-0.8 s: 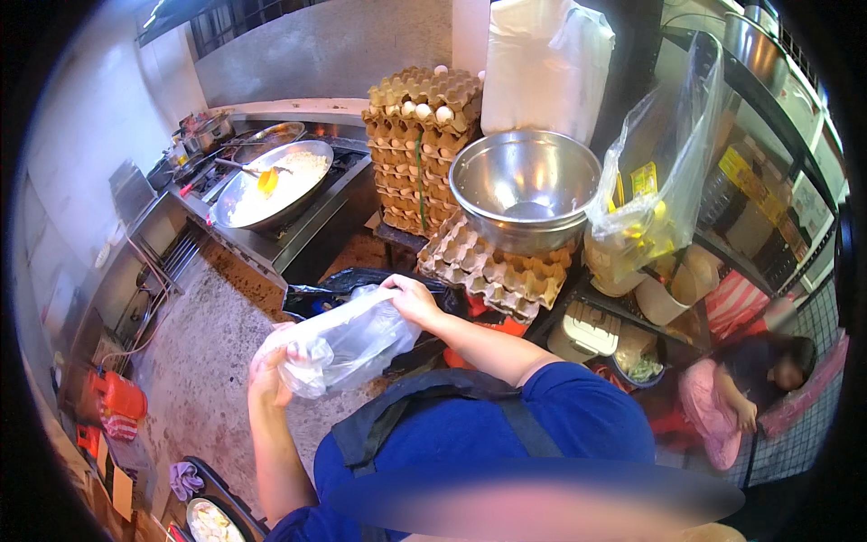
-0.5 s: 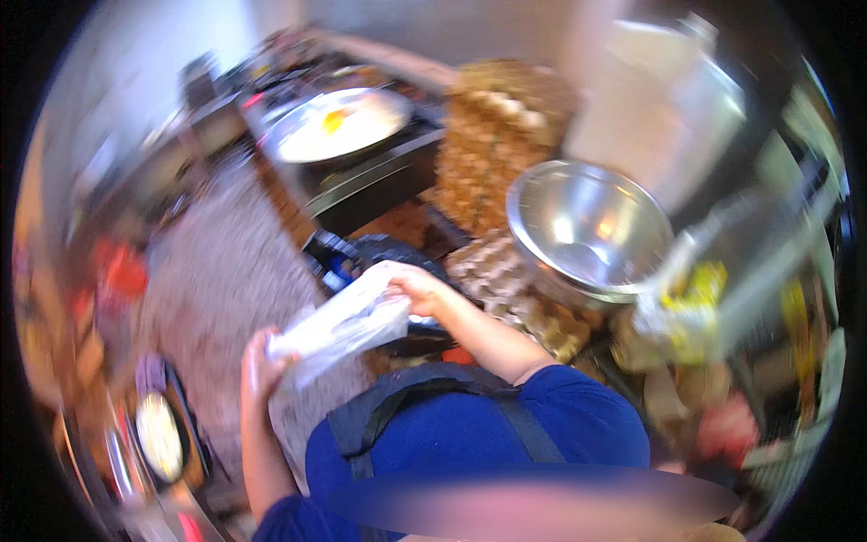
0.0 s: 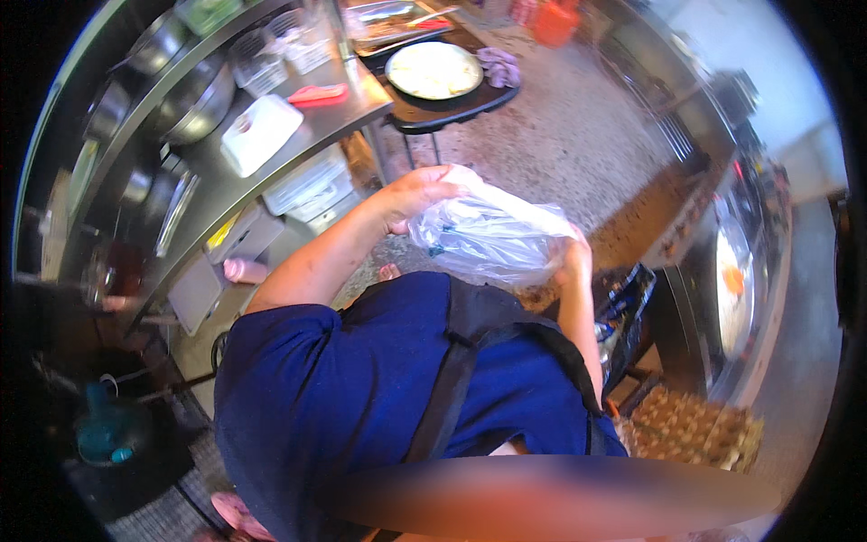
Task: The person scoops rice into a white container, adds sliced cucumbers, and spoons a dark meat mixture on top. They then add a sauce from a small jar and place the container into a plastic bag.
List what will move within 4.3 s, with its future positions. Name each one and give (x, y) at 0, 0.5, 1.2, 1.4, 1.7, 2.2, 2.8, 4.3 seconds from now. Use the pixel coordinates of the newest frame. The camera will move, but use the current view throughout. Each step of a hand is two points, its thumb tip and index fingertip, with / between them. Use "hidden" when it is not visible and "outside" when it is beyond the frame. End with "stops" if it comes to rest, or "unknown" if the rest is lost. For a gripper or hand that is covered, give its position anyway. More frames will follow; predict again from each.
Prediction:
clear plastic bag: (490, 230) (365, 158) (353, 86) (336, 87) (295, 114) (288, 135) (271, 113) (271, 113)
white foam takeaway container: (260, 134) (260, 134) (263, 146) (256, 145) (193, 156) (246, 159) (241, 125) (241, 125)
left hand: (459, 204)/(475, 184) (252, 150)/(256, 151) (233, 140)/(246, 151) (224, 150)/(238, 154) (161, 163)/(175, 170) (218, 155)/(229, 172) (235, 85)/(234, 82) (265, 54)/(269, 55)
right hand: (560, 229)/(561, 220) (445, 138)/(433, 127) (400, 55)/(392, 64) (377, 54)/(374, 67) (322, 76)/(329, 89) (270, 126)/(281, 138) (288, 45)/(288, 44) (274, 62)/(279, 36)

